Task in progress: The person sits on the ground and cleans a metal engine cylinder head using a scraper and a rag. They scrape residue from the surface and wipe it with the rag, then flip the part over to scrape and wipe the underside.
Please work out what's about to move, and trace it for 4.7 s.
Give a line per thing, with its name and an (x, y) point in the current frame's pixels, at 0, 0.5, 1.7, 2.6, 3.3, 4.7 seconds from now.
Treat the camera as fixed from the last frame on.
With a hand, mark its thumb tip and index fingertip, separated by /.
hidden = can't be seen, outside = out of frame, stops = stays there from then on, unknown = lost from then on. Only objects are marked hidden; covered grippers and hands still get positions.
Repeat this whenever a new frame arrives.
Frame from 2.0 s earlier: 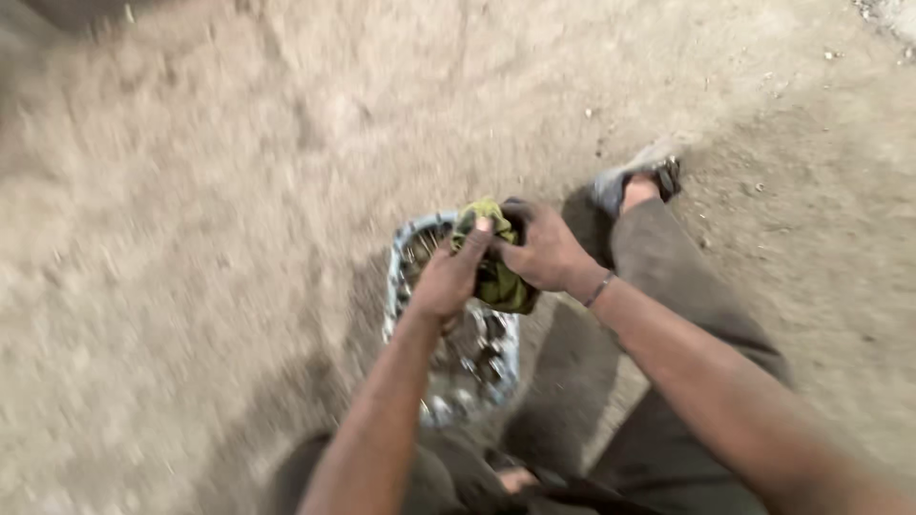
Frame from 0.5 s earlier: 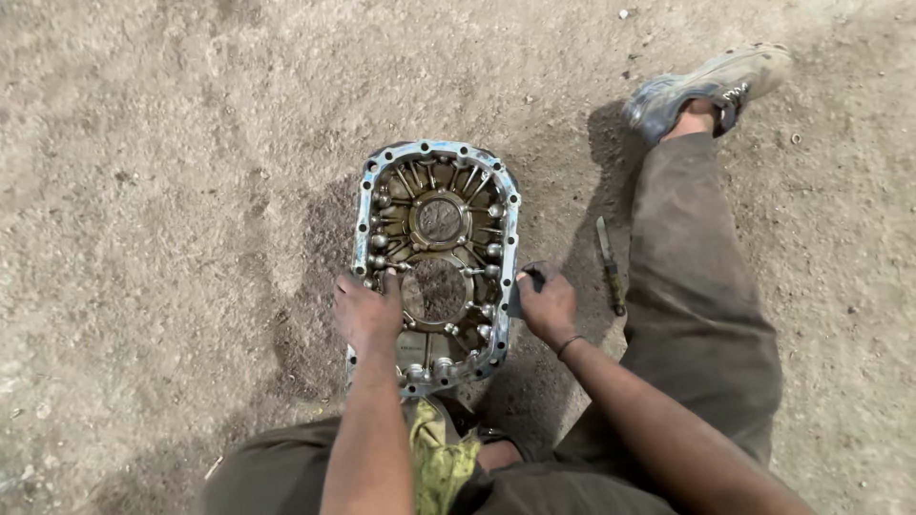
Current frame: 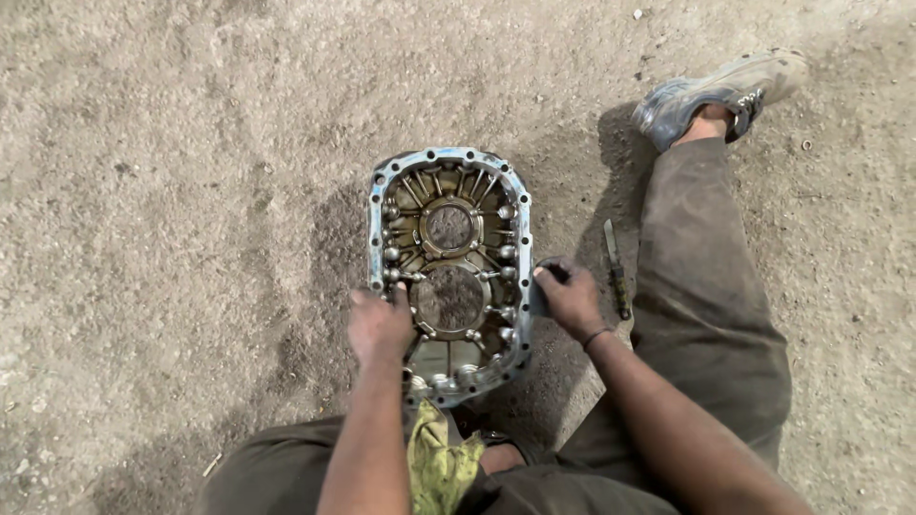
dark abrasive scraper pad: (545, 286) (535, 266) (530, 267) (527, 272) (529, 269) (538, 299)
left hand: (400, 284)/(365, 298) (405, 302)/(362, 301) (400, 324)/(352, 295) (406, 322)/(354, 295) (413, 319)/(352, 296) (416, 318)/(356, 294)
right hand: (538, 274)/(539, 272) (529, 255)/(538, 253) (530, 256)/(535, 254) (528, 260)/(532, 260) (532, 258)/(538, 258) (532, 271)/(537, 271)

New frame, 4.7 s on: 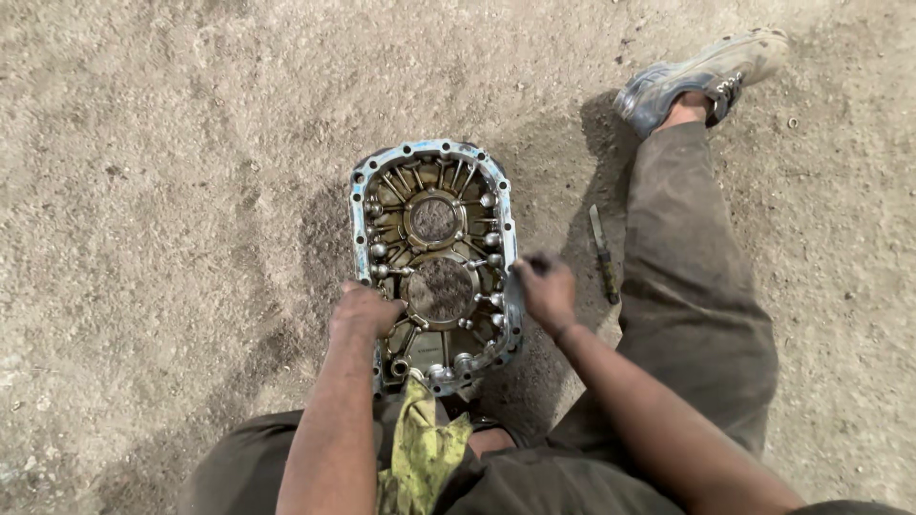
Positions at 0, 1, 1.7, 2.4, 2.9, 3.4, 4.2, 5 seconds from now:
dark abrasive scraper pad: (524, 280) (521, 300) (520, 273) (520, 322) (517, 305) (516, 294) (521, 306) (517, 321)
left hand: (401, 305)/(340, 283) (397, 302)/(340, 279) (397, 302)/(344, 285) (393, 301)/(346, 284) (392, 300)/(349, 285) (390, 300)/(348, 285) (385, 305)/(344, 285) (381, 304)/(345, 282)
right hand: (516, 252)/(522, 252) (513, 277)/(522, 275) (513, 259)/(523, 258) (506, 298)/(525, 292) (507, 297)/(524, 296) (506, 298)/(522, 297) (509, 299)/(528, 298) (505, 304)/(521, 301)

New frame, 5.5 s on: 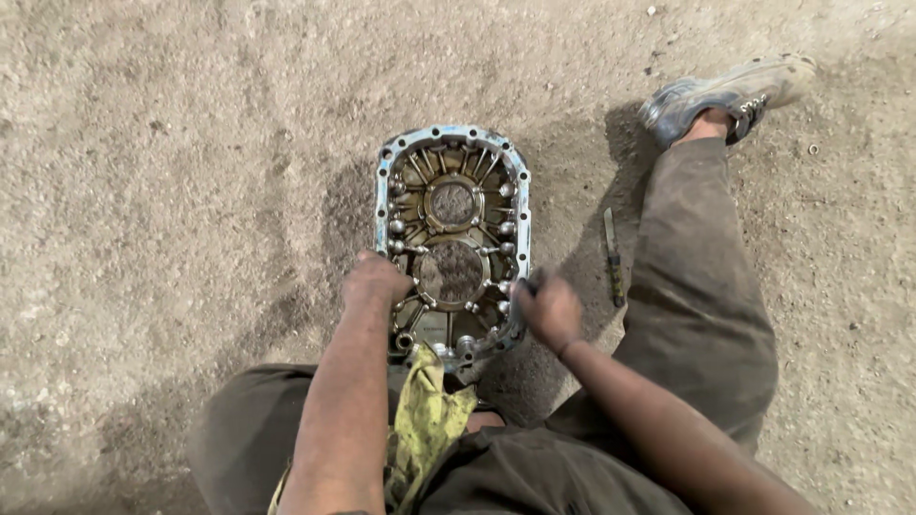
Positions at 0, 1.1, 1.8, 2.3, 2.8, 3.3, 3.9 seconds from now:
dark abrasive scraper pad: (527, 295) (536, 296) (541, 283) (539, 293) (539, 301) (538, 279) (535, 295)
right hand: (514, 293)/(532, 291) (528, 298)/(533, 291) (534, 288)/(538, 276) (528, 298)/(531, 290) (528, 296)/(533, 290) (530, 290)/(531, 284) (525, 297)/(529, 292)

